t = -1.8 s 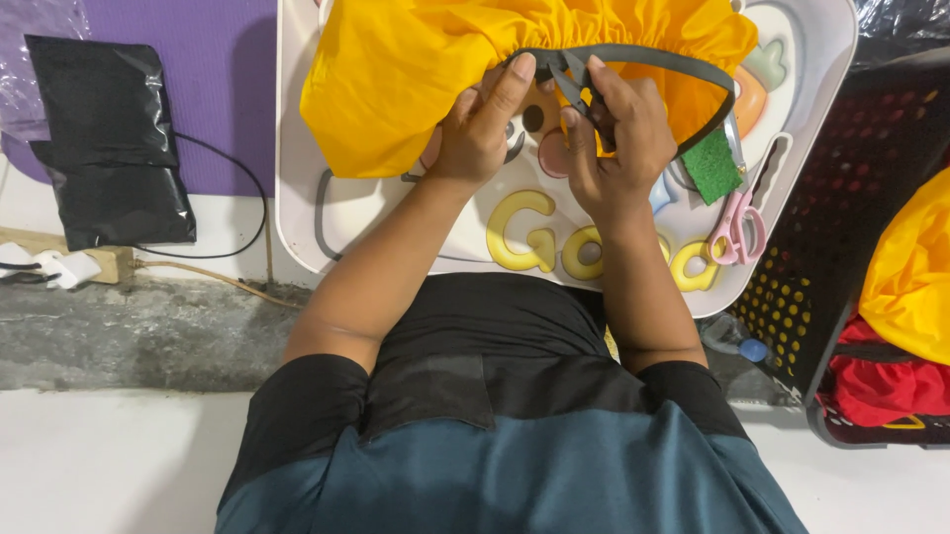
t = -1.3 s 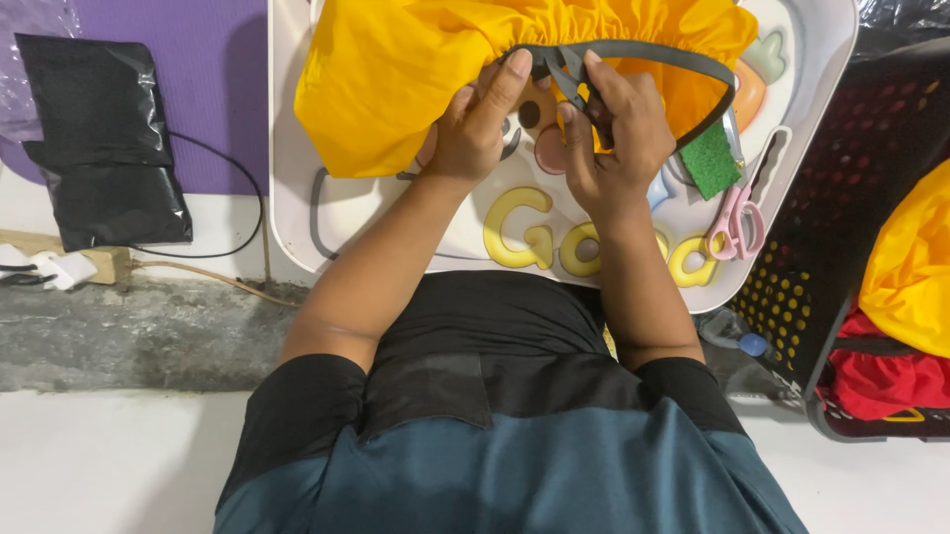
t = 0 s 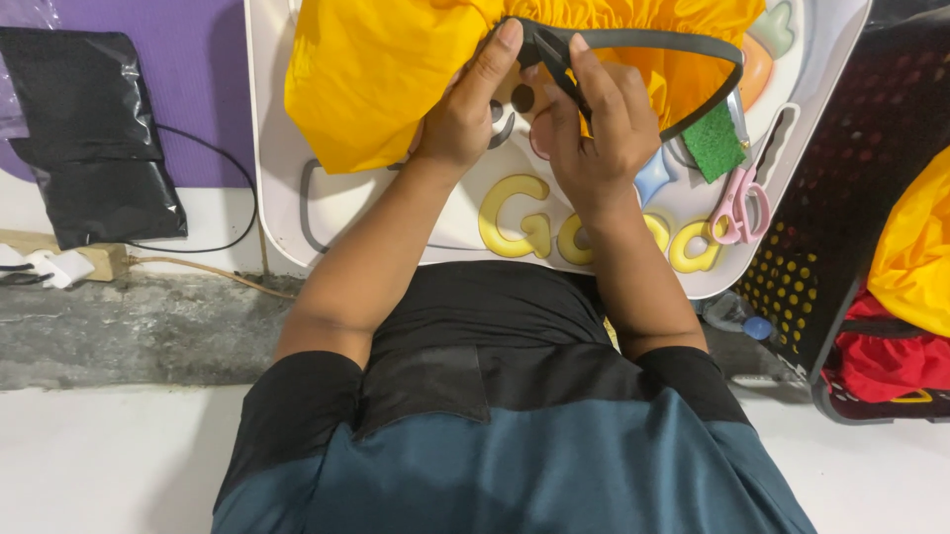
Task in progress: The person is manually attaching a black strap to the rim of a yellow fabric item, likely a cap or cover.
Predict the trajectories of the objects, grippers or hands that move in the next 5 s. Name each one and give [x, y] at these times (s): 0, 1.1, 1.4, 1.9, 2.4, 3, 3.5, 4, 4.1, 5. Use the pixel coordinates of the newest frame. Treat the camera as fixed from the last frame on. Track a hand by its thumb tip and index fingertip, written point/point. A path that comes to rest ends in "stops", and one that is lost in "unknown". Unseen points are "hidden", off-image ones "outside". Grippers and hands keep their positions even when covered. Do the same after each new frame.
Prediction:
yellow fabric cover with dark rim: [497, 30] [491, 38] [495, 38] [494, 37] [495, 37] [492, 34] [498, 29] [502, 27] [505, 28] [526, 7]
black thread snips: [566, 77] [573, 79] [568, 81] [573, 82] [573, 82] [577, 84] [595, 78] [579, 77] [572, 74] [566, 67]
left hand: [507, 40]/[527, 15] [510, 50]/[523, 22] [515, 40]/[532, 23] [511, 41]/[531, 19] [511, 41]/[530, 16] [504, 37]/[531, 7] [500, 37]/[532, 24] [519, 40]/[534, 11] [522, 44]/[540, 15] [531, 41]/[537, 18]
right hand: [557, 76]/[576, 45] [556, 81]/[579, 46] [552, 81]/[570, 47] [559, 81]/[578, 48] [556, 84]/[576, 47] [559, 86]/[582, 52] [574, 77]/[603, 46] [565, 83]/[589, 49] [558, 80]/[581, 46] [550, 77]/[579, 47]

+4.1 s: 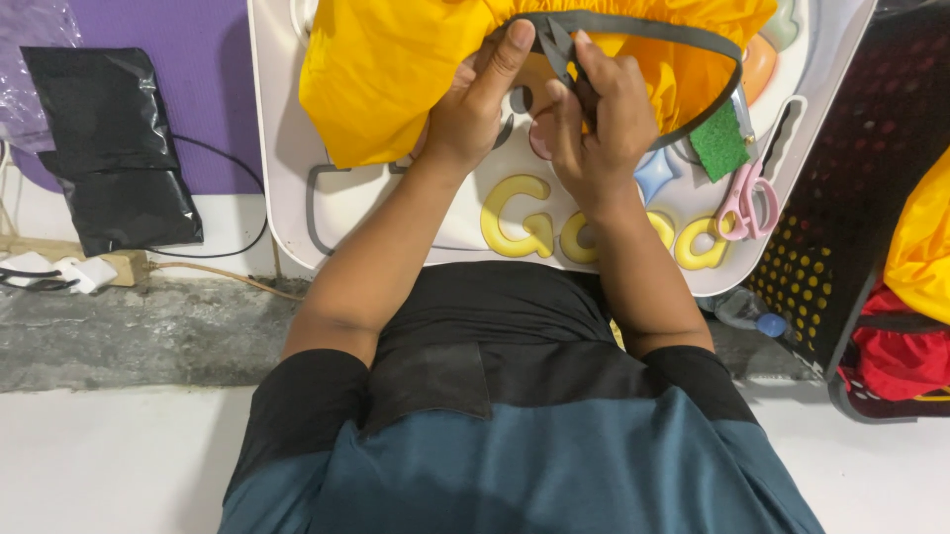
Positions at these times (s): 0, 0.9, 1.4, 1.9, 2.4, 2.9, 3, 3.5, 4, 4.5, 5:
yellow fabric cover with dark rim: [502, 27] [523, 4] [527, 5] [531, 2] [535, 0] [538, 2] [539, 3] [536, 4] [537, 4] [533, 2] outside
black thread snips: [572, 70] [565, 63] [567, 63] [564, 61] [568, 61] [569, 63] [568, 65] [576, 68] [568, 67] [566, 66] [587, 57]
left hand: [519, 41]/[537, 12] [529, 38]/[535, 15] [526, 40]/[534, 21] [528, 39]/[530, 7] [527, 39]/[528, 12] [527, 40]/[531, 13] [531, 42]/[537, 13] [525, 38]/[527, 26] [527, 40]/[531, 16] [520, 37]/[525, 23] [505, 30]/[517, 16]
right hand: [558, 76]/[578, 41] [549, 73]/[576, 42] [552, 66]/[572, 40] [552, 66]/[571, 40] [553, 66]/[587, 35] [552, 70]/[583, 40] [554, 70]/[577, 44] [562, 75]/[588, 48] [559, 73]/[578, 45] [557, 74]/[575, 46] [570, 68]/[596, 34]

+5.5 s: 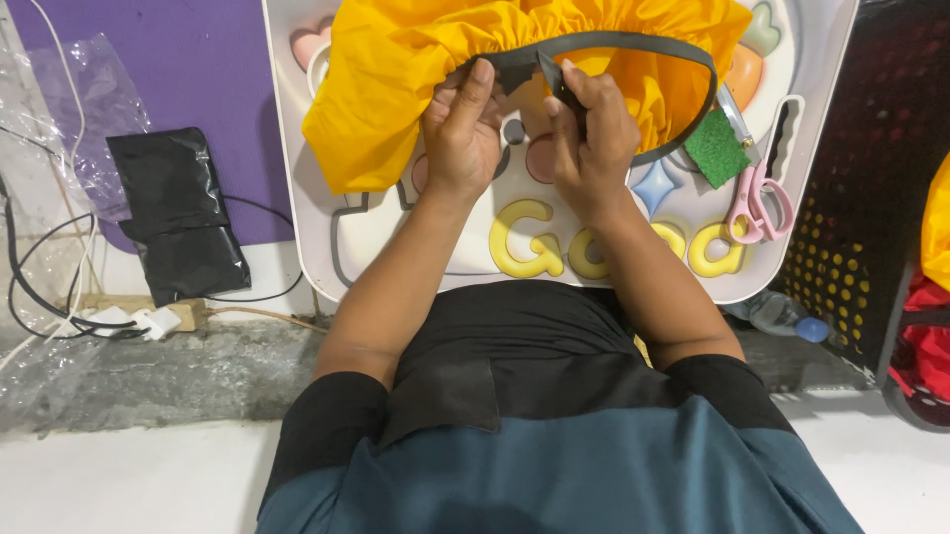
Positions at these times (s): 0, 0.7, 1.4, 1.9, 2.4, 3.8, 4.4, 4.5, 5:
yellow fabric cover with dark rim: [505, 42] [525, 36] [552, 21] [568, 22] [551, 29] stops
black thread snips: [561, 89] [551, 94] [602, 91] [598, 111] [579, 110] [570, 88] stops
left hand: [481, 75]/[491, 54] [504, 78]/[506, 54] [531, 83]/[518, 49] [544, 87]/[538, 66] [550, 81]/[552, 92] [522, 76]/[525, 73] [525, 79]/[527, 78] stops
right hand: [556, 98]/[563, 71] [547, 96]/[556, 73] [582, 100]/[614, 61] [583, 81]/[587, 59] [570, 85]/[582, 61] [565, 105]/[583, 70] [566, 100]/[585, 74] stops

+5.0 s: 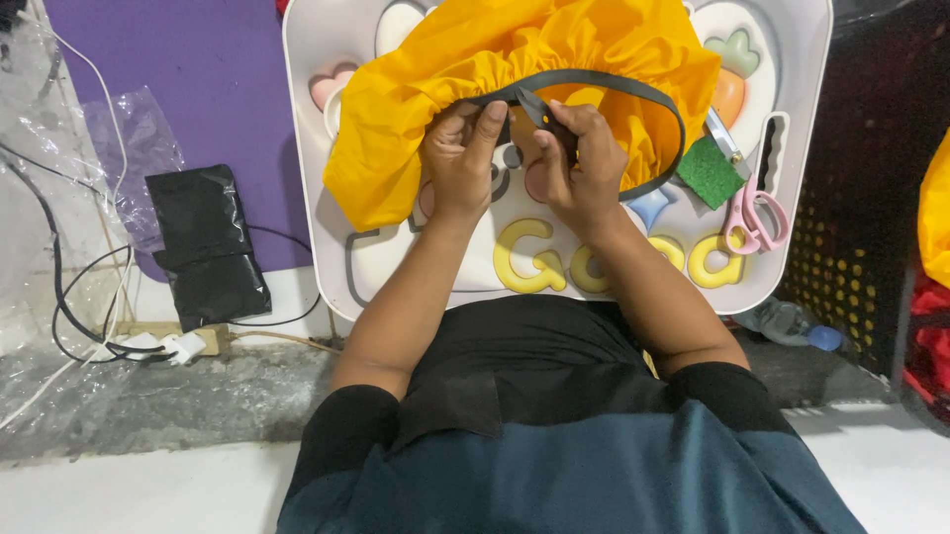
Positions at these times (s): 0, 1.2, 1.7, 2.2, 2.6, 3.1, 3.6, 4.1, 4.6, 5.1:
yellow fabric cover with dark rim: [514, 68] [515, 66] [518, 69] [534, 60] [527, 71] [530, 66] [534, 68] [545, 70] [540, 66] [532, 68]
black thread snips: [546, 119] [544, 121] [544, 125] [542, 120] [538, 123] [548, 110] [554, 127] [578, 133] [578, 127] [550, 122]
left hand: [498, 111]/[503, 114] [499, 112]/[501, 109] [498, 112]/[504, 110] [503, 97]/[506, 94] [495, 106]/[479, 87] [495, 106]/[479, 79] [475, 115]/[486, 107] [510, 135]/[517, 117] [487, 103]/[499, 120] [484, 109]/[487, 120]
right hand: [542, 131]/[554, 108] [536, 133]/[552, 110] [542, 129]/[549, 108] [534, 129]/[548, 103] [540, 132]/[548, 114] [546, 126]/[560, 96] [543, 135]/[560, 94] [563, 126]/[577, 104] [555, 123]/[577, 90] [545, 133]/[557, 93]

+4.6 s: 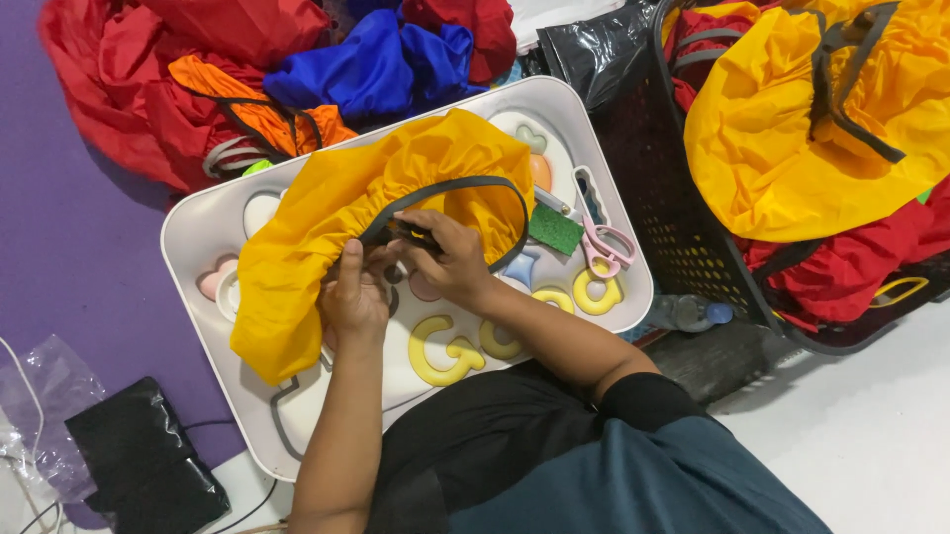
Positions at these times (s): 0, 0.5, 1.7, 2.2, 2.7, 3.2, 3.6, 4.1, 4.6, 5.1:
yellow fabric cover with dark rim: [374, 200] [375, 201] [358, 214] [366, 212] [360, 216] [351, 222] stops
black thread snips: [413, 236] [394, 238] [378, 251] [382, 251] [379, 245] [388, 245] [386, 246] [385, 247] stops
left hand: [343, 241]/[359, 250] [346, 244]/[357, 250] [352, 250]/[355, 241] [365, 256]/[358, 243] [349, 261]/[345, 249] [344, 253]/[345, 247] stops
right hand: [395, 239]/[398, 212] [394, 247]/[389, 217] [383, 257]/[378, 237] [387, 254]/[382, 234] [388, 253]/[383, 232] [396, 251]/[390, 235] [394, 250]/[389, 235] [394, 252]/[390, 237] [394, 252]/[387, 237] [386, 252]/[385, 241]

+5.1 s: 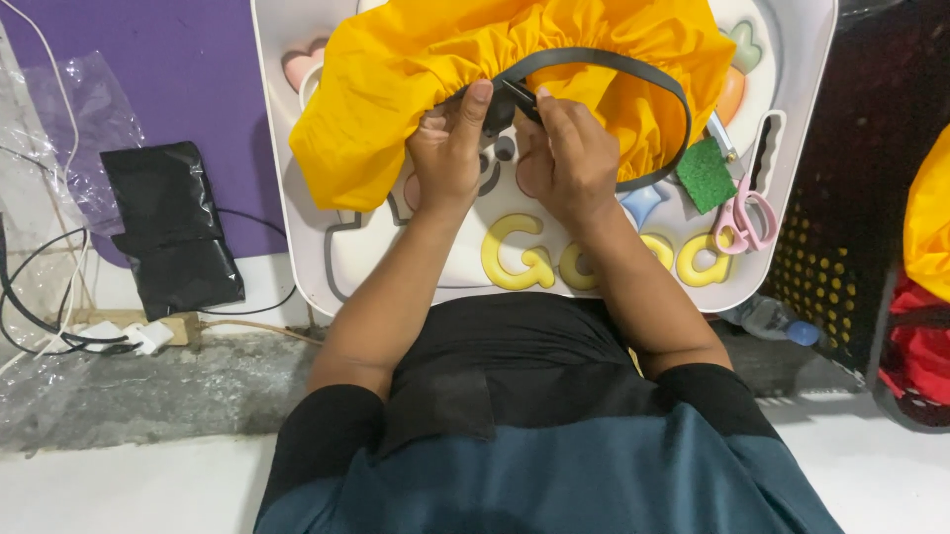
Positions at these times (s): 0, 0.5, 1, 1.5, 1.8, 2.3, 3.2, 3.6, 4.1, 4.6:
yellow fabric cover with dark rim: [502, 59] [502, 58] [504, 54] [505, 52] [506, 54] [507, 54] [517, 54] [559, 51] [575, 45] [628, 72]
black thread snips: [525, 102] [522, 103] [554, 109] [532, 106] [530, 106] [541, 111] [567, 131] [592, 116] [555, 124] [604, 116]
left hand: [482, 93]/[482, 90] [480, 92]/[471, 77] [479, 90]/[476, 92] [484, 90]/[476, 80] [482, 90]/[467, 73] [479, 88]/[470, 81] [476, 97]/[485, 109] [533, 110]/[558, 137] [512, 82]/[557, 60] [551, 109]/[548, 107]
right hand: [528, 111]/[543, 96] [528, 113]/[538, 95] [545, 123]/[562, 93] [532, 118]/[542, 96] [533, 117]/[541, 98] [536, 118]/[552, 96] [545, 133]/[554, 107] [572, 96]/[560, 114] [534, 123]/[563, 95] [583, 107]/[593, 81]

